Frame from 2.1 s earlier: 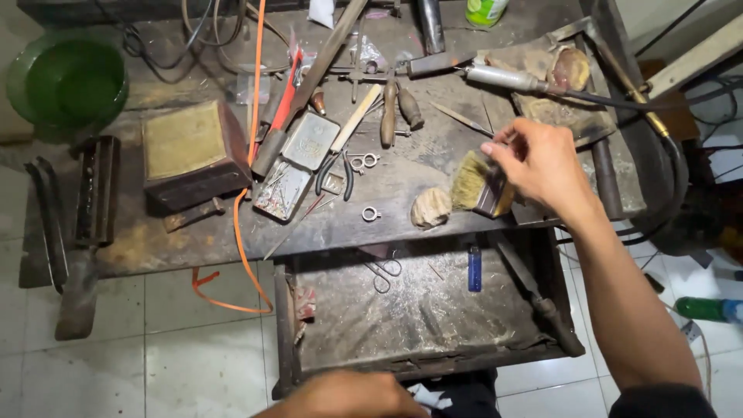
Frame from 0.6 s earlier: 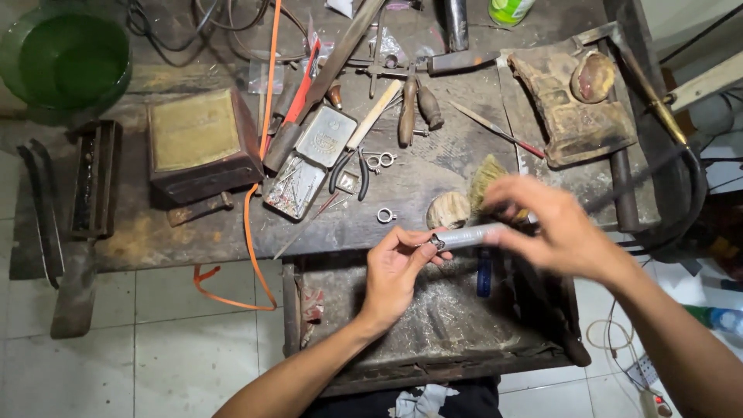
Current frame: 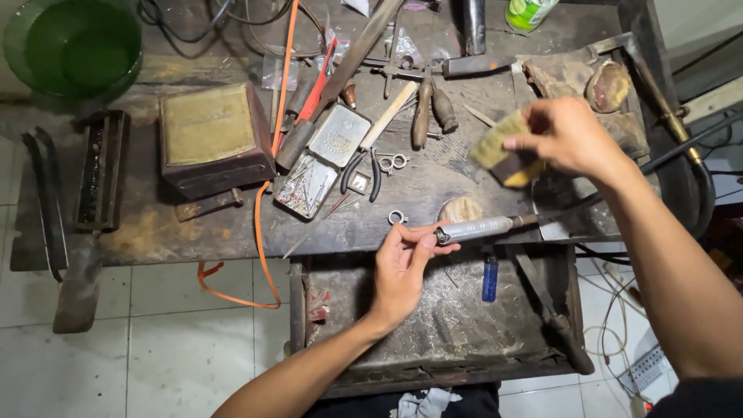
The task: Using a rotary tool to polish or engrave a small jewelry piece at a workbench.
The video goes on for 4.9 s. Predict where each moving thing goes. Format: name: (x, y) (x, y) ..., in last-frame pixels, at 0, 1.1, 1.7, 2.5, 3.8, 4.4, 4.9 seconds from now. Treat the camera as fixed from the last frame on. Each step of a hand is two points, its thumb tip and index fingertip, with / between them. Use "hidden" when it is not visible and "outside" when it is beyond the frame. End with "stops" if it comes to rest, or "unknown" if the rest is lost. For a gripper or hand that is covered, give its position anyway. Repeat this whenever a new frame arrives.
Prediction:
silver rotary tool handpiece: (478, 229) (465, 226) (480, 230) (470, 225) (481, 247) (513, 201) (514, 198)
small metal chuck key: (433, 136) (451, 232) (453, 242) hidden (451, 245) hidden hidden
thin metal burr bit: (427, 238) (419, 229) (423, 236) (421, 230) (428, 241) (297, 186) hidden
left hand: (428, 236)/(427, 241) (434, 235)/(430, 221) (439, 240)/(436, 227) (430, 232)/(431, 229) (432, 237)/(434, 239) (297, 203)/(299, 191) (319, 185)/(315, 167)
right hand: (507, 154)/(522, 135) (464, 233)/(465, 234) (455, 248)/(457, 248) (460, 239)/(455, 235) (487, 268)/(458, 253) (519, 208)/(489, 187) (507, 199)/(490, 186)

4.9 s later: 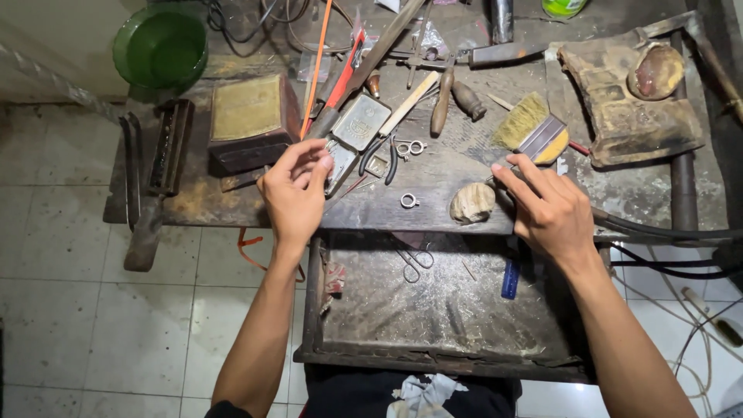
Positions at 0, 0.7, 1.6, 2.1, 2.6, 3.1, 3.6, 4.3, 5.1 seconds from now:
silver rotary tool handpiece: (522, 182) (524, 177) (522, 174) (523, 176) (523, 177) (524, 177) (529, 178) (493, 215) (504, 223)
left hand: (327, 159)/(324, 142) (320, 154)/(314, 141) (318, 155)/(311, 145) (322, 145)/(322, 143) (358, 181)/(358, 160) (366, 194)/(378, 172) (412, 188)/(414, 183) (404, 215)/(402, 210) (346, 179)/(345, 164)
right hand: (518, 185)/(500, 170) (513, 183)/(501, 169) (510, 183)/(499, 165) (510, 183)/(498, 165) (513, 182)/(500, 165) (512, 182)/(501, 166) (508, 187)/(504, 171) (472, 217)/(474, 195) (481, 232)/(487, 204)

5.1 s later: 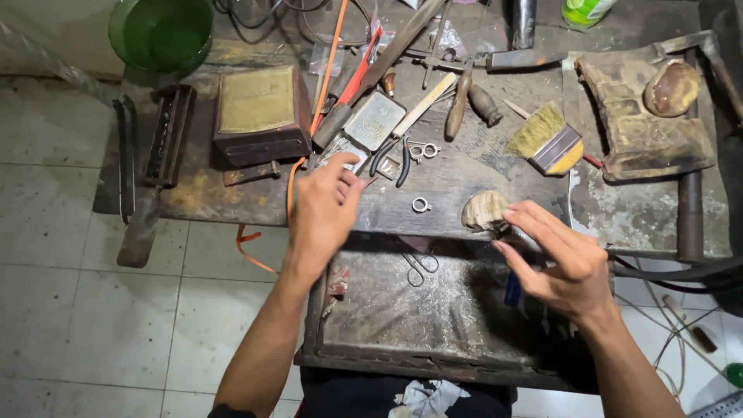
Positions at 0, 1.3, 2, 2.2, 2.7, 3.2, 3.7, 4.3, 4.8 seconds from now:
silver rotary tool handpiece: (522, 237) (515, 246) (525, 235) (528, 232) (510, 219) (509, 209) (508, 209) (517, 203) (515, 202)
small metal chuck key: hidden hidden hidden hidden (487, 221) (491, 216) (487, 215) (487, 209) (478, 208)
thin metal burr bit: hidden hidden (435, 213) (452, 218) (445, 212) stops
left hand: (359, 182)/(360, 166) (343, 165)/(342, 134) (438, 212)/(438, 207) (449, 215)/(451, 213) (443, 213)/(441, 211) (450, 208)/(449, 205) stops
right hand: (497, 244)/(507, 217) (496, 247)/(497, 231) (500, 232)/(509, 212) (502, 231)/(510, 210) (491, 239)/(492, 215) (499, 225)/(498, 222) (514, 211)/(500, 217) (488, 218)/(487, 200) (507, 214)/(476, 214)

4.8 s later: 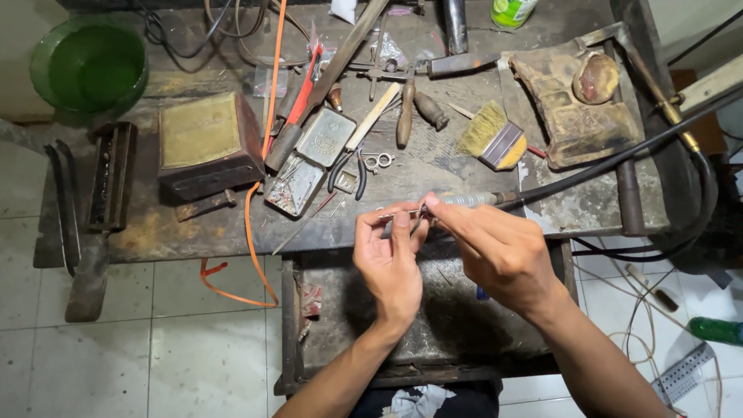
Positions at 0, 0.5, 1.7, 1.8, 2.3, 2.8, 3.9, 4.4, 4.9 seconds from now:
silver rotary tool handpiece: (464, 201) (464, 201) (457, 204) (458, 201) (456, 203) (453, 205) stops
small metal chuck key: (427, 212) hidden (429, 211) (425, 212) (435, 203) (430, 203) (443, 205) stops
left hand: (402, 213)/(401, 211) (401, 209)/(399, 209) (404, 206)/(399, 205) (404, 207)/(399, 203) (409, 207)/(402, 206) (413, 209)/(407, 210) (409, 209)/(405, 208) (414, 207)/(411, 201) (419, 209)/(411, 194)
right hand: (455, 216)/(426, 219) (434, 225)/(426, 227) (438, 216)/(425, 213) (439, 214)/(425, 205) (453, 213)/(430, 225) (434, 227)/(432, 216) (458, 209)/(438, 220) (455, 214)/(433, 223) (434, 231)/(431, 220)

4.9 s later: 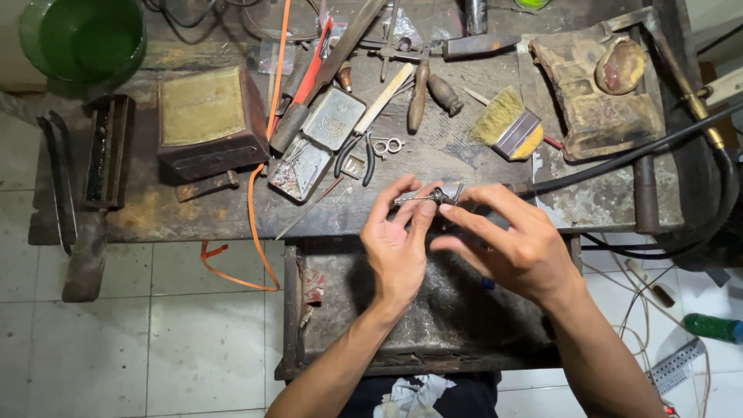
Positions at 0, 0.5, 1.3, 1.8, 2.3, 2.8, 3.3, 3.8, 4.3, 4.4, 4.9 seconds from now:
silver rotary tool handpiece: (462, 194) (468, 199) (486, 198) (478, 201) (470, 207) (483, 207) (487, 215) (492, 215) (491, 215) (489, 216) (479, 214)
small metal chuck key: (453, 197) (451, 203) (449, 205) (451, 214) (455, 220) (457, 227) (468, 233) (473, 231) (467, 232) (469, 234) (461, 231)
thin metal burr bit: (413, 199) (421, 201) (425, 208) (421, 210) (422, 215) (427, 221) (435, 230) (439, 228) (437, 232) stops
left hand: (431, 199)/(423, 183) (431, 201)/(429, 189) (443, 218)/(435, 199) (443, 222)/(429, 202) (447, 223)/(431, 206) (455, 224)/(442, 211) (457, 222)/(452, 224) (460, 223)/(454, 225) (450, 227)/(448, 226) (449, 226)/(448, 227) (447, 219)/(444, 228)
right hand: (447, 223)/(445, 212) (462, 209)/(446, 212) (485, 222)/(451, 190) (478, 224)/(466, 209) (485, 224)/(471, 214) (480, 225)/(470, 223) (484, 238)/(476, 237) (496, 236)/(486, 228) (484, 244)/(480, 228) (488, 240)/(483, 227) (480, 232)/(467, 230)

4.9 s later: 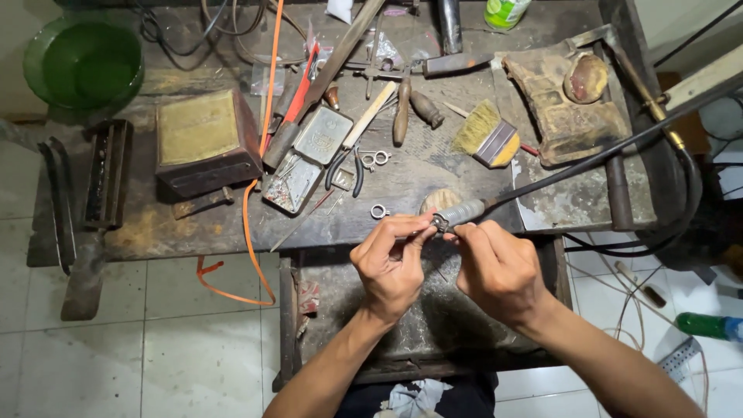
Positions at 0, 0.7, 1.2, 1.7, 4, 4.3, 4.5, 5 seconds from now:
silver rotary tool handpiece: (462, 212) (472, 214) (468, 209) (465, 209) (461, 212) (459, 219) (458, 221) (479, 242)
small metal chuck key: (447, 230) (452, 229) (449, 224) (449, 227) (444, 148) stops
thin metal burr bit: (420, 229) (422, 225) (419, 224) (420, 224) (409, 225) (407, 230) (408, 231) (429, 250)
left hand: (433, 219)/(430, 227) (434, 219)/(429, 225) (432, 218)/(428, 224) (434, 218)/(428, 224) (419, 223)/(414, 227) (418, 226)/(414, 228) (418, 229)/(416, 229) (435, 245)/(430, 247)

